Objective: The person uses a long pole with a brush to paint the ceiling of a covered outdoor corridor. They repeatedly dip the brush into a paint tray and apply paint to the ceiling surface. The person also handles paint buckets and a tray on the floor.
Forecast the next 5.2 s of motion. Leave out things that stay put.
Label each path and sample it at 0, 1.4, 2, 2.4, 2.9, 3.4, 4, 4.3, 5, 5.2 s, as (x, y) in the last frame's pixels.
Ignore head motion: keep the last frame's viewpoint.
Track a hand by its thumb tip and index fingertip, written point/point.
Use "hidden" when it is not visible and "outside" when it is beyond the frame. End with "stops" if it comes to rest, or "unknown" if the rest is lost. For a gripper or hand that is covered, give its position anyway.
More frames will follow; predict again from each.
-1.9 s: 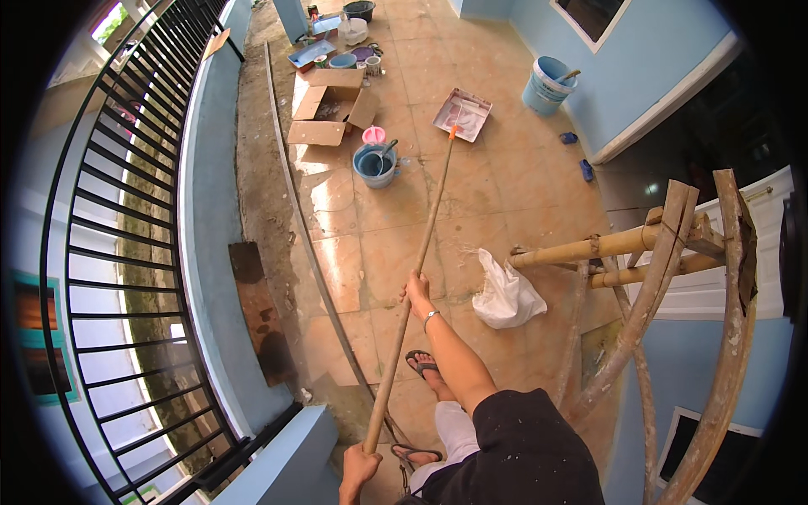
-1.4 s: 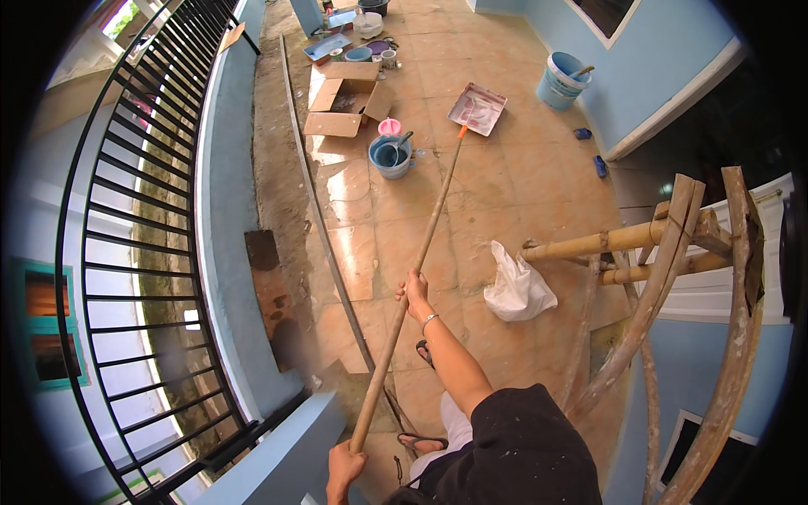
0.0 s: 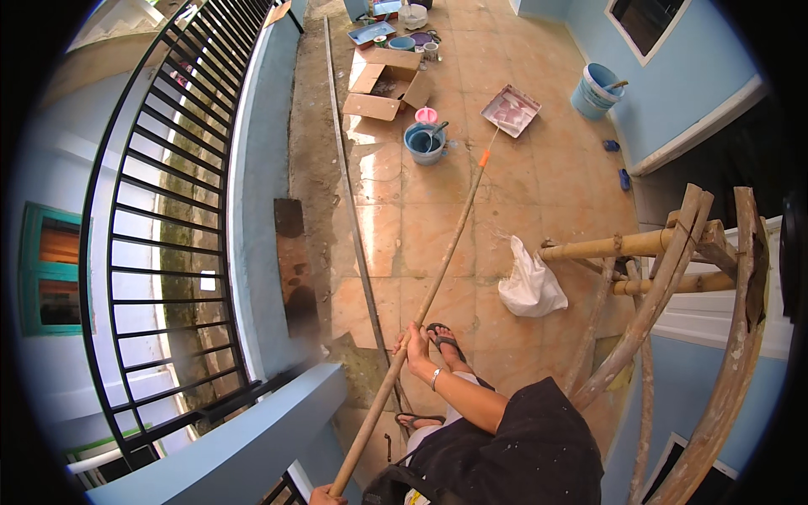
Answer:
left hand: (345, 498)/(342, 490) (325, 441)/(320, 434) (310, 375)/(314, 373) (304, 383)/(308, 382) (317, 435)/(311, 425) (293, 498)/(289, 485) outside outside/(246, 497) outside/(269, 496) outside/(238, 502)
right hand: (411, 321)/(409, 329) (131, 494)/(100, 460) (112, 469)/(84, 437) unknown

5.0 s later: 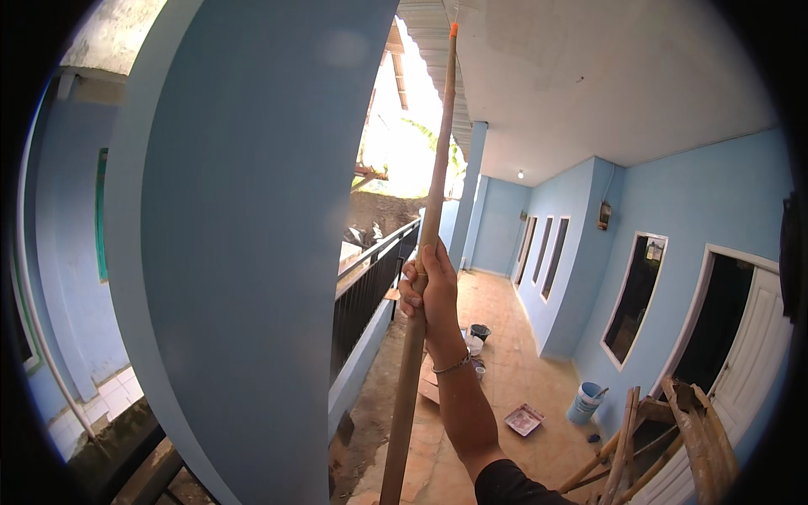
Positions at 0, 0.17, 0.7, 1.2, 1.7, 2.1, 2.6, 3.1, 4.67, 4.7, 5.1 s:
long bamboo pole with paint roller: (431, 227) (439, 207) (433, 206) (439, 234) (462, 192) (439, 228) (461, 223) (467, 211) (425, 224) (426, 217) (411, 238)
left hand: outside (423, 483)/(414, 472) (415, 465)/(406, 459) outside/(397, 494) (452, 415)/(445, 411) (405, 485)/(398, 484) (437, 478)/(429, 480) (450, 433)/(442, 431) outside outside outside
right hand: (428, 247)/(421, 231) (439, 213)/(431, 209) (428, 216)/(422, 208) (438, 261)/(434, 243) (457, 195)/(450, 190) (436, 262)/(434, 246) (460, 239)/(453, 228) (463, 222)/(458, 218) (417, 262)/(410, 248) (423, 242)/(412, 233) (387, 317)/(400, 275)

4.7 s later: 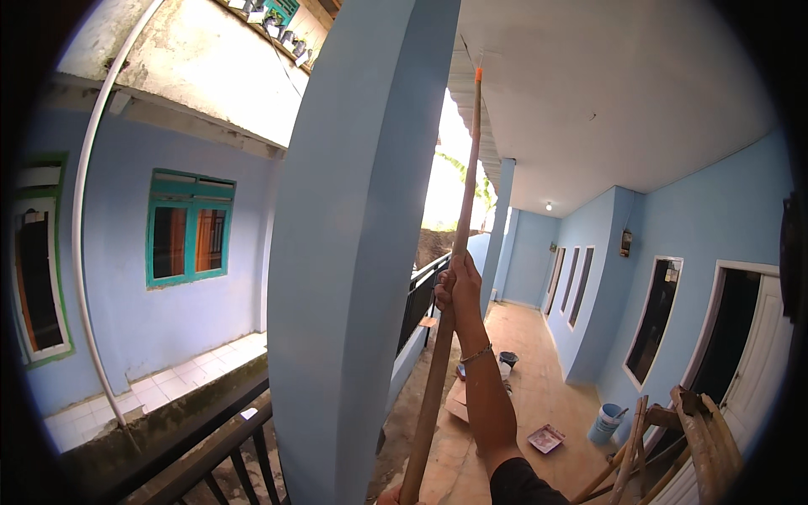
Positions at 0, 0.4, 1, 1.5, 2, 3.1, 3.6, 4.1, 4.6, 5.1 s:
long bamboo pole with paint roller: (460, 240) (451, 251) (459, 237) (459, 266) (466, 283) (515, 455) (515, 443) (516, 440) (520, 442) (516, 449)
left hand: outside/(407, 504) outside outside outside outside outside (464, 486)/(459, 488) (460, 482)/(455, 483) (463, 479)/(458, 478) (454, 490)/(448, 491)
right hand: (457, 255)/(451, 250) (439, 291)/(444, 272) (448, 264)/(445, 256) (447, 318)/(445, 300) (452, 322)/(448, 320) (498, 468)/(492, 474) (499, 454)/(492, 459) (497, 453)/(491, 456) (502, 454)/(496, 457) (498, 459)/(492, 464)

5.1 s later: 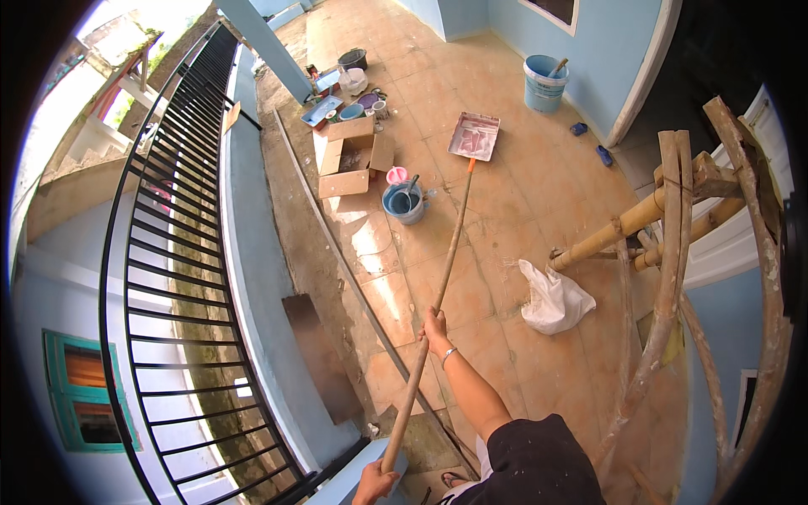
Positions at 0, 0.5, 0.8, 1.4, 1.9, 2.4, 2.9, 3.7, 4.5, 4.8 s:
long bamboo pole with paint roller: (444, 280) (449, 280) (450, 277) (292, 302) hidden hidden hidden hidden hidden hidden
left hand: (399, 473)/(395, 468) (410, 466)/(406, 462) (415, 469)/(410, 462) outside/(417, 497) outside outside/(382, 501) outside outside unknown
right hand: (430, 305)/(428, 314) (436, 305)/(435, 313) (437, 303)/(437, 312) (340, 426)/(345, 420) outside unknown

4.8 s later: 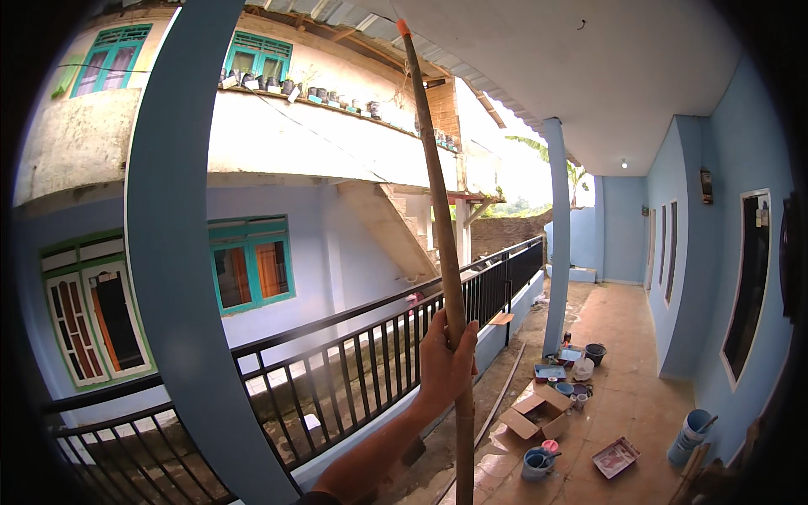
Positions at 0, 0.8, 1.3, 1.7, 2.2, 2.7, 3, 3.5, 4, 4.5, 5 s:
long bamboo pole with paint roller: (446, 240) (428, 216) (465, 237) (479, 220) (455, 216) (542, 330) (535, 309) (501, 222) (491, 200) (531, 215) (479, 193)
left hand: (475, 324)/(466, 318) (445, 231)/(440, 234) (502, 296)/(492, 298) (504, 247)/(496, 249) (469, 227)/(464, 230) (558, 361)/(546, 356) (550, 343)/(537, 335) (544, 279)/(533, 285) (511, 216)/(503, 223) (581, 264)/(567, 270) (490, 199)/(484, 208)

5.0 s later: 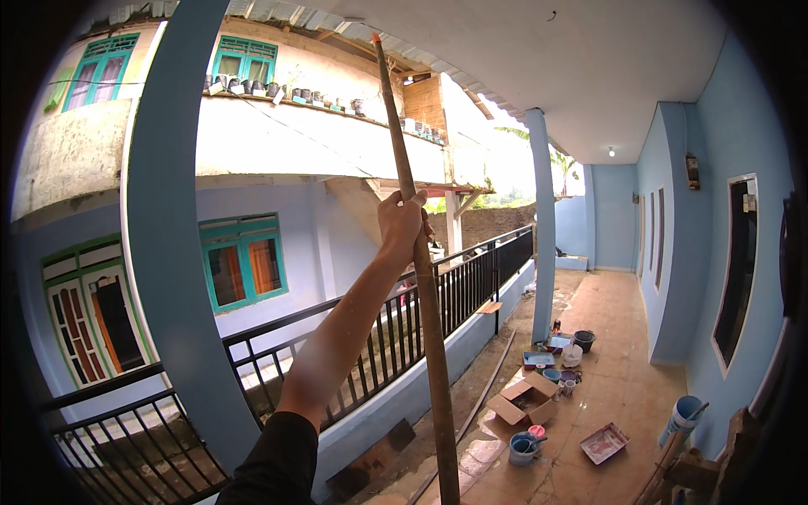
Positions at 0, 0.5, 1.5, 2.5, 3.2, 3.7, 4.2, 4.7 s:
long bamboo pole with paint roller: (408, 189) (474, 208) (469, 208) (444, 228) (337, 206) (421, 215) (333, 272) (398, 392)
left hand: (426, 193)/(422, 201) (506, 240)/(501, 249) (495, 231)/(491, 242) (479, 292)/(472, 296) (356, 231)/(364, 240) (432, 287)/(451, 288) (219, 425)/(299, 428) outside

